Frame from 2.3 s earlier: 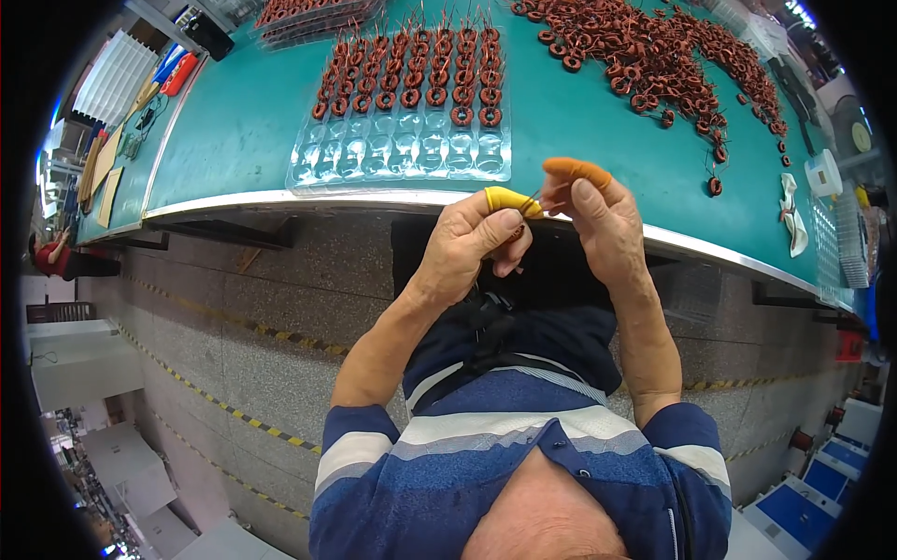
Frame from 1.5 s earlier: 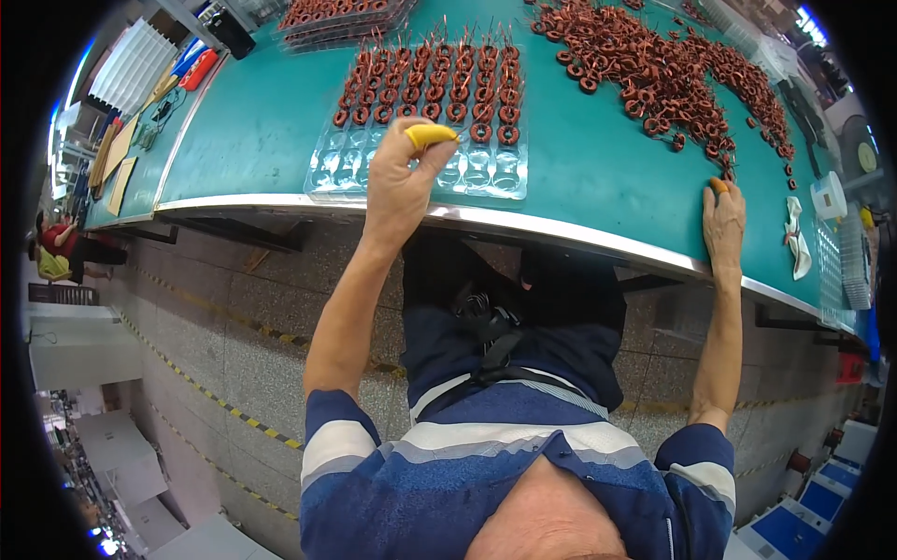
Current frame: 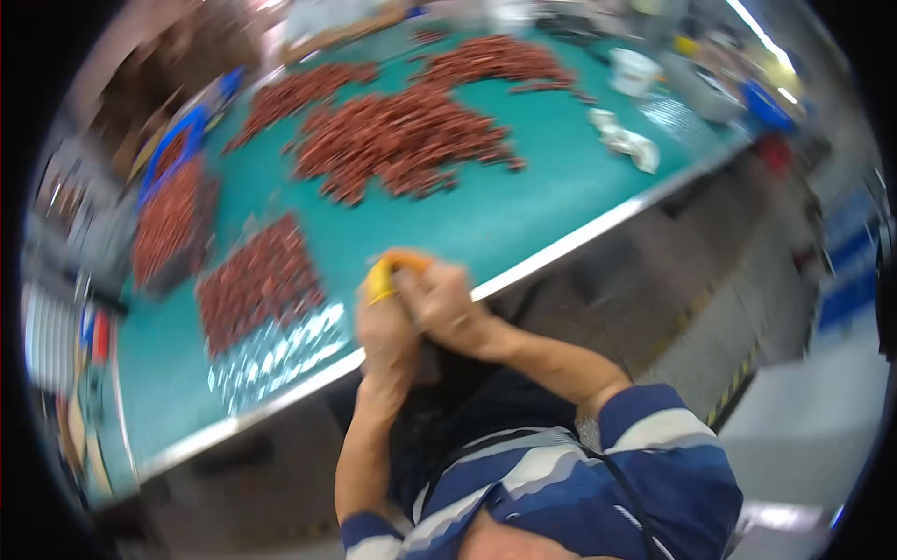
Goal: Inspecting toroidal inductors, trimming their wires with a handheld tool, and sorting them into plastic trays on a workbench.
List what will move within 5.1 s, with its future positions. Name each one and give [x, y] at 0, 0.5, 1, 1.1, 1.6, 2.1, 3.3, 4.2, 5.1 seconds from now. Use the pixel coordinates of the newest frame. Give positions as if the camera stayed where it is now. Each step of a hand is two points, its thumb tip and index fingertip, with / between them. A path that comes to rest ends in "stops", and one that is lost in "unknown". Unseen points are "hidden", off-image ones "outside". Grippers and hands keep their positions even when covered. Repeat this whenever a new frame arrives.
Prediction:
copper-wound toroidal inductor: hidden [387, 307] [412, 324] [408, 324] [388, 321] [329, 337] [394, 354] [394, 354] [361, 347]
left hand: [403, 291]/[388, 266] [361, 305]/[374, 294] [408, 325]/[402, 301] [405, 322]/[399, 299] [395, 314]/[399, 305] [360, 319]/[360, 301] [375, 348]/[373, 330] [378, 350]/[371, 330] [371, 336]/[372, 306]
right hand: [400, 270]/[390, 255] [389, 290]/[385, 272] [404, 289]/[402, 290] [406, 292]/[409, 291] [426, 280]/[417, 287] [409, 286]/[392, 286] [398, 311]/[385, 315] [392, 324]/[388, 340] [391, 319]/[388, 300]

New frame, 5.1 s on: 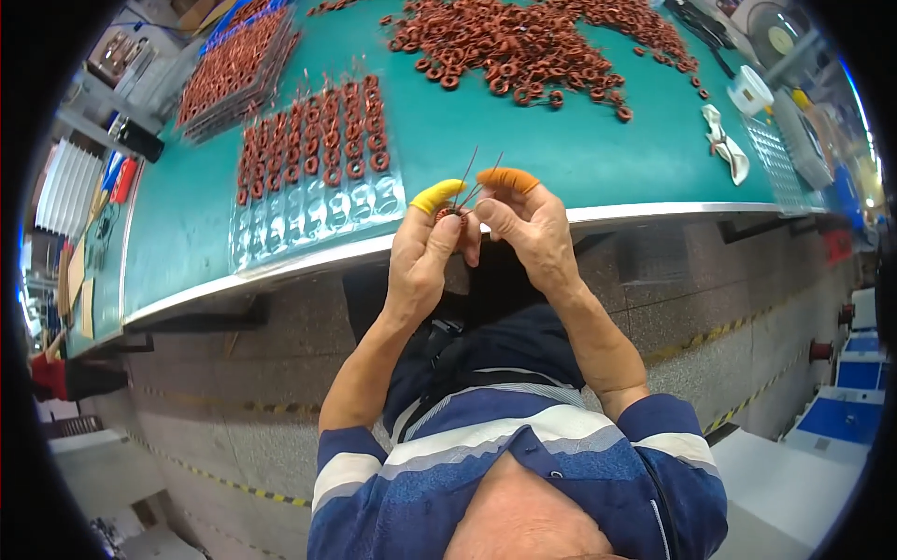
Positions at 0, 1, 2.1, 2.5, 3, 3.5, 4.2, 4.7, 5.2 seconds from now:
copper-wound toroidal inductor: [450, 217] [269, 197] [301, 188] [314, 185] stops
copper-wound toroidal inductor: hidden [560, 97] [490, 174] [450, 220] [448, 211] [450, 210] [435, 219] [446, 200] [440, 222]
left hand: [453, 215]/[462, 186] [285, 181]/[285, 175] [471, 197]/[472, 162] [448, 222]/[455, 209] [467, 222]/[458, 189] [457, 210]/[456, 197] [445, 214]/[445, 202] [463, 207]/[459, 181] [449, 219]/[459, 219]
right hand: [482, 205]/[480, 187] [557, 108]/[569, 97] [484, 177]/[468, 171] [476, 200]/[476, 187] [482, 194]/[474, 194] [490, 206]/[492, 209] [479, 199]/[479, 200] [493, 200]/[475, 203] [493, 190]/[482, 197]

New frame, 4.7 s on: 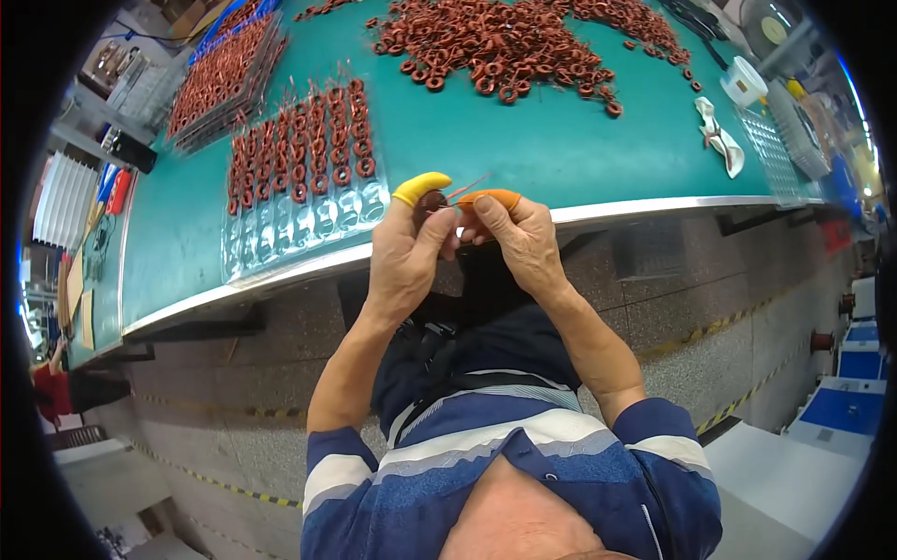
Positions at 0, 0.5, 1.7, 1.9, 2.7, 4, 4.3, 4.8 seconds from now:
copper-wound toroidal inductor: [432, 203] [422, 228] [430, 251] [433, 257] [397, 247] [414, 262] [421, 272] [415, 278]
left hand: [449, 210]/[445, 183] [435, 222]/[447, 221] [448, 269]/[445, 233] [428, 283]/[433, 257] [410, 248]/[412, 223] [421, 250]/[438, 245] [435, 263]/[450, 265] [430, 266]/[451, 268]
right hand: [480, 201]/[462, 205] [479, 192]/[469, 198] [469, 222]/[461, 237] [454, 238]/[448, 250] [442, 218]/[437, 227] [452, 234]/[451, 225] [464, 232]/[450, 237] [451, 267]/[449, 241]

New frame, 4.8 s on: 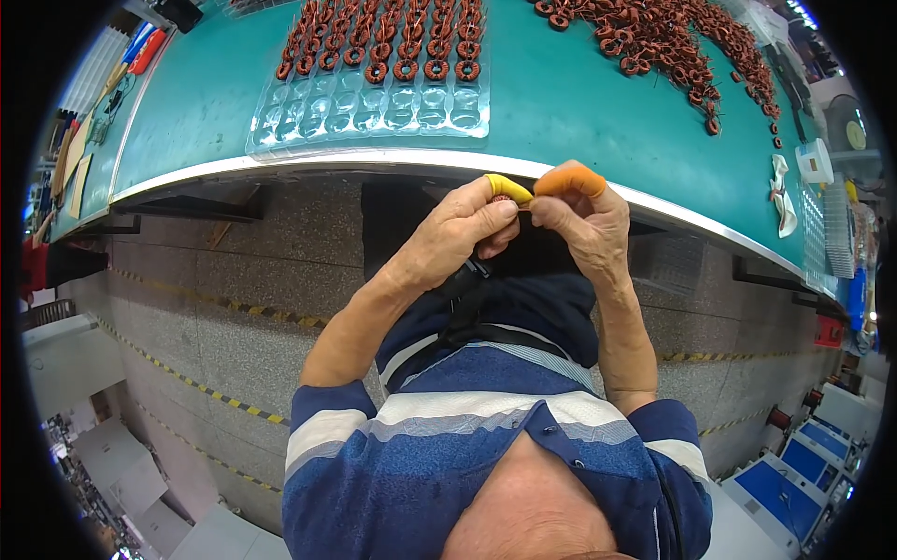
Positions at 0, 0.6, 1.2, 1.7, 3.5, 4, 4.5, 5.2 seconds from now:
copper-wound toroidal inductor: [503, 204] [453, 149] [350, 76] hidden [347, 75] stops
copper-wound toroidal inductor: hidden hidden [706, 111] [711, 111] [597, 128] [554, 131] [539, 152] [545, 144]
left hand: [511, 198]/[527, 208] [460, 143]/[472, 140] [357, 67]/[351, 60] [380, 60]/[374, 45] [598, 139]/[597, 116] [544, 106]/[569, 109] [542, 159]/[548, 134] [549, 129]/[551, 133]
right hand: [536, 207]/[539, 179] [610, 137]/[612, 111] [710, 117]/[716, 115] [721, 97]/[719, 94] [614, 97]/[628, 84] [575, 137]/[591, 102] [577, 142]/[578, 138] [604, 153]/[589, 140]

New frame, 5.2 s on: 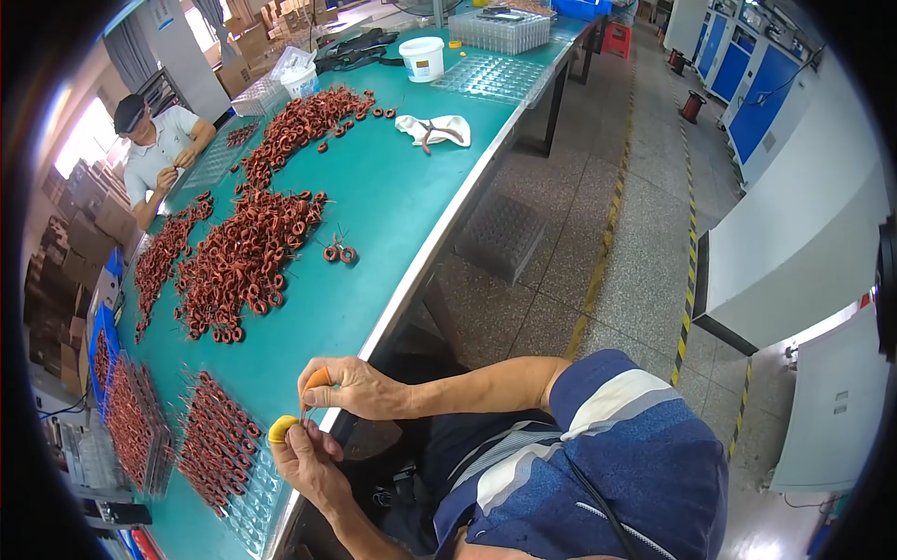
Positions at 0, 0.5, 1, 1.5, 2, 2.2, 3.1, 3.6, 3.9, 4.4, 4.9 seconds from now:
copper-wound toroidal inductor: [296, 435] [303, 429] [313, 441] [313, 450] [306, 441] [315, 433] [323, 449] [305, 465] [309, 460] [274, 496] [231, 505]
left hand: [288, 427]/[294, 420] [312, 426]/[297, 408] [303, 436]/[316, 420] [314, 442]/[321, 425] [305, 433]/[312, 417] [325, 427]/[310, 416] [340, 450]/[322, 445] [307, 460]/[295, 436] [306, 455]/[308, 438] [278, 487]/[270, 473] [229, 497]/[226, 497]
right hand: [306, 401]/[304, 396] [307, 400]/[314, 407] [310, 415]/[312, 398] [317, 410]/[309, 407] [324, 368]/[323, 365] [321, 407]/[333, 417] [320, 428]/[329, 432] [301, 435]/[302, 431] [304, 424]/[305, 425] [308, 330]/[303, 317] [343, 250]/[337, 240]

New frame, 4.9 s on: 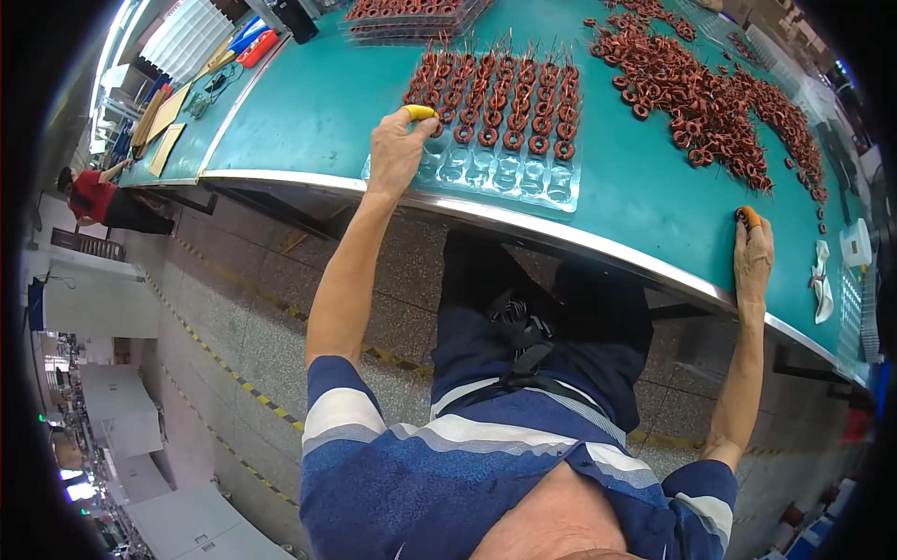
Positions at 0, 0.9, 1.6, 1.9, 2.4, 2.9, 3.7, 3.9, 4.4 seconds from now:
copper-wound toroidal inductor: [429, 126] [447, 130] stops
copper-wound toroidal inductor: [743, 217] [656, 222] [598, 238] [595, 246] [581, 234] [572, 222] [579, 236] [575, 239] [577, 245]
left hand: [437, 121]/[431, 117] [630, 210]/[635, 196] [612, 240]/[612, 226] [605, 251]/[607, 225] [594, 243]/[594, 225] [589, 228]/[593, 216] [591, 246]/[591, 225] [585, 243]/[590, 237] [590, 251]/[600, 240]
right hand: [742, 224]/[747, 215] [672, 195]/[676, 181] [633, 221]/[640, 204] [626, 225]/[622, 221] [629, 246]/[631, 243] [640, 228]/[626, 215] [632, 232]/[611, 242] [637, 227]/[646, 204] [628, 251]/[623, 240]

